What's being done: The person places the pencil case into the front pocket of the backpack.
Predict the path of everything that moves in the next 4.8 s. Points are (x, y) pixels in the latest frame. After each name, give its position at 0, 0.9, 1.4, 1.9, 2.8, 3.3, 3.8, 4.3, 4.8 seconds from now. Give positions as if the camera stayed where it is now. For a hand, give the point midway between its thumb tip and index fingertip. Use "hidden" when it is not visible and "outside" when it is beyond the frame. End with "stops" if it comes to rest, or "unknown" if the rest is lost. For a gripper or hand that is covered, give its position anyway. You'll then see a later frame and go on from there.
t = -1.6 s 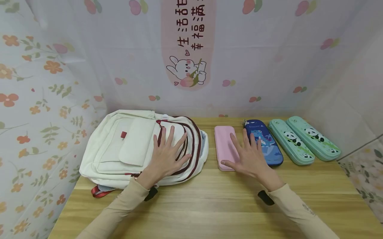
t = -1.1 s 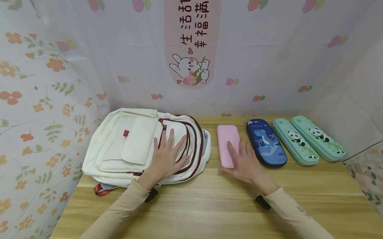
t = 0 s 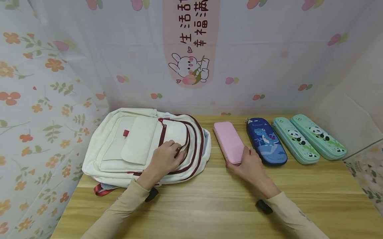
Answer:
pink pencil case: (229, 142) (221, 139) (209, 141) (192, 144) (175, 150) (170, 151) (167, 154) stops
left hand: (183, 150) (174, 143) (166, 139) (161, 136) (158, 134) stops
right hand: (239, 156) (233, 153) (224, 153) (210, 153) (188, 151) (179, 152) (173, 156) (172, 158) (181, 153)

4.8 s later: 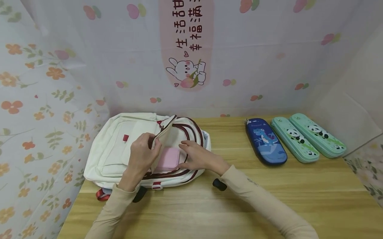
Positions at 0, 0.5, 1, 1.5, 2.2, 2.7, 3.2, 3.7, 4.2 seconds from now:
blue dinosaur pencil case: (266, 141) (266, 141) (266, 141) (266, 141) (264, 139) (262, 138) (251, 136) (229, 134) (204, 137)
left hand: (157, 140) (156, 142) (156, 141) (155, 141) (152, 141) stops
right hand: (181, 156) (201, 149) (221, 143) (242, 142) (267, 146) (273, 151) (263, 147) (244, 143) (221, 142)

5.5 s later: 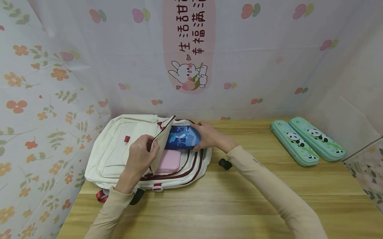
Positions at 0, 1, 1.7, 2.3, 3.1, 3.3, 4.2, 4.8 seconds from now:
blue dinosaur pencil case: (180, 137) (174, 137) (172, 139) (173, 139) (179, 139) stops
left hand: (156, 142) (158, 142) (159, 142) (159, 142) (160, 143) (161, 144) (163, 144) (165, 144)
right hand: (193, 138) (184, 137) (177, 139) (178, 139) (197, 139) (203, 138) (244, 135) (275, 136)

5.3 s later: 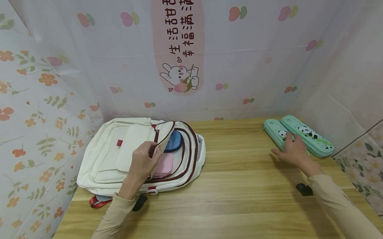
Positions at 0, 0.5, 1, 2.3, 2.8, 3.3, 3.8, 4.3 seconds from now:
green panda pencil case: (286, 139) (286, 140) (285, 139) (266, 136) (251, 136) (235, 137) (215, 140) (197, 151)
right hand: (284, 141) (296, 151) (298, 158) (283, 150) (269, 148) (254, 148) (234, 149) (218, 156)

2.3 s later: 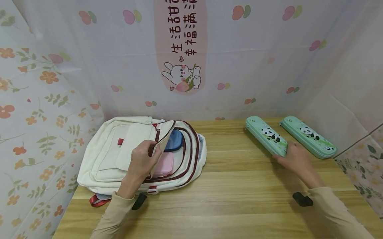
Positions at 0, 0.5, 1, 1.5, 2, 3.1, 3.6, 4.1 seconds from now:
green panda pencil case: (268, 137) (253, 136) (236, 137) (217, 141) (198, 151) (187, 156) (182, 155) (178, 154)
right hand: (284, 151) (270, 148) (255, 148) (235, 150) (219, 156) (208, 158) (205, 156) (202, 154)

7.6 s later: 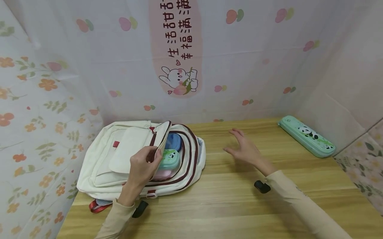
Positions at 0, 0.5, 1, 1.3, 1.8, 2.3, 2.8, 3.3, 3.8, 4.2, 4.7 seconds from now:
green panda pencil case: (308, 136) (308, 136) (308, 136) (308, 136) (305, 136) (297, 135) (281, 130) (267, 128) (245, 128) (230, 132) (213, 138)
right hand: (229, 140) (262, 129) (293, 125) (310, 133) (319, 148) (314, 150) (298, 141) (285, 138) (264, 136) (249, 138) (232, 141)

